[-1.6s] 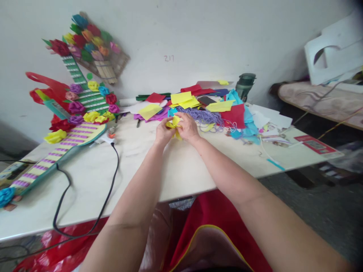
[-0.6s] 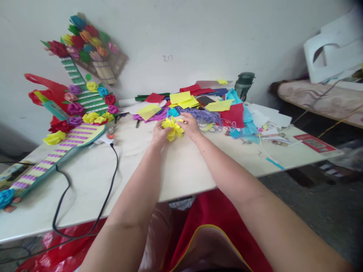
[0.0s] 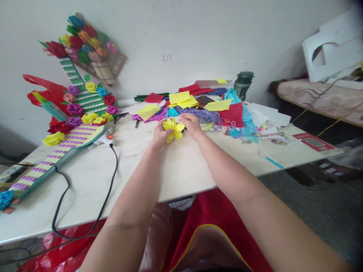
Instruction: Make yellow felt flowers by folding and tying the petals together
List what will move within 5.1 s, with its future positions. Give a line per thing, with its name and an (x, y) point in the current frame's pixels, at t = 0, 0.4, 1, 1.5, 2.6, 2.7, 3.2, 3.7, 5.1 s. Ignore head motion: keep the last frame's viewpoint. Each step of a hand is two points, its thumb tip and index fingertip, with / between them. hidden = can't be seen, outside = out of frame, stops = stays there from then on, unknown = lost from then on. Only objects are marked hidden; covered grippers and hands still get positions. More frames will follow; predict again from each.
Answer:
right hand: (180, 118)/(179, 122) (179, 122)/(180, 123) (179, 123)/(180, 123) (179, 124)/(180, 124) (178, 124)/(178, 125) (178, 124)/(178, 125) (177, 125)/(178, 126) (179, 125)/(178, 127) (176, 127)/(176, 129)

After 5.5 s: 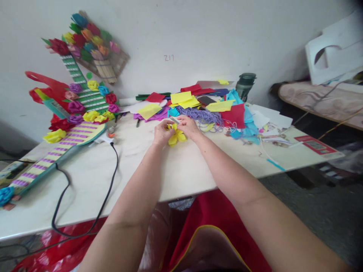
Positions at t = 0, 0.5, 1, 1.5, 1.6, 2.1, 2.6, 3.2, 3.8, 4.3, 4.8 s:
left hand: (172, 130)/(174, 125) (174, 131)/(174, 129) (176, 131)/(176, 131) (173, 130)/(174, 130) (173, 130)/(173, 130) (176, 128)/(175, 128) (177, 127)/(175, 127) (180, 130)/(177, 126) (177, 131)/(176, 127) stops

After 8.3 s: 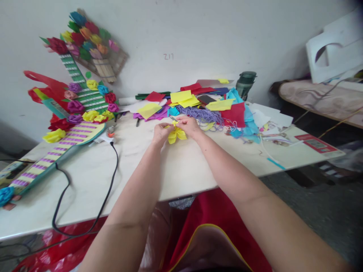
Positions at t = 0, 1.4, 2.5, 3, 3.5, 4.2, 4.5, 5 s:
left hand: (176, 127)/(174, 127) (173, 127)/(174, 126) (174, 127)/(174, 127) (176, 130)/(176, 128) (176, 130)/(175, 129) (175, 130)/(175, 129) (176, 130)/(175, 127) (175, 127)/(172, 117)

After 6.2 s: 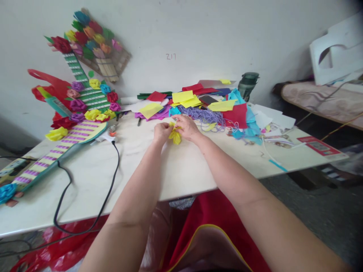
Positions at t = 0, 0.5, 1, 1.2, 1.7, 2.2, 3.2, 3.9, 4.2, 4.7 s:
yellow felt flower: (175, 134) (175, 134) (174, 134) (174, 134) (176, 127) (177, 130) (178, 132) (177, 132) (177, 131) (176, 126)
left hand: (172, 128)/(170, 131) (174, 128)/(171, 130) (175, 128)/(173, 131) (176, 126)/(173, 129) (180, 129)/(175, 118) (177, 130)/(176, 125) (176, 130)/(175, 128) (176, 130)/(176, 129) (176, 131)/(176, 128) (174, 127)/(174, 123)
right hand: (177, 129)/(174, 131) (176, 129)/(176, 131) (175, 129)/(174, 132) (176, 129)/(175, 131) (179, 125)/(182, 127) (178, 127)/(181, 129) (179, 126)/(181, 129) (179, 128)/(180, 129) (179, 128)/(181, 129) (179, 125)/(177, 127)

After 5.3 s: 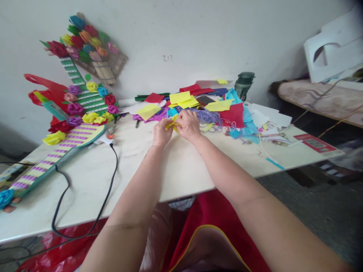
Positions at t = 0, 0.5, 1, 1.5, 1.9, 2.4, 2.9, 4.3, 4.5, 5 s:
yellow felt flower: (173, 124) (174, 124) (174, 125) (173, 124) (173, 123) (173, 123) (174, 127) (175, 130) stops
left hand: (171, 127)/(173, 123) (173, 128)/(174, 124) (171, 128)/(172, 123) (170, 126)/(170, 123) (169, 128)/(170, 124) (170, 128)/(171, 125) (171, 129)/(172, 126) (173, 132)/(171, 120) stops

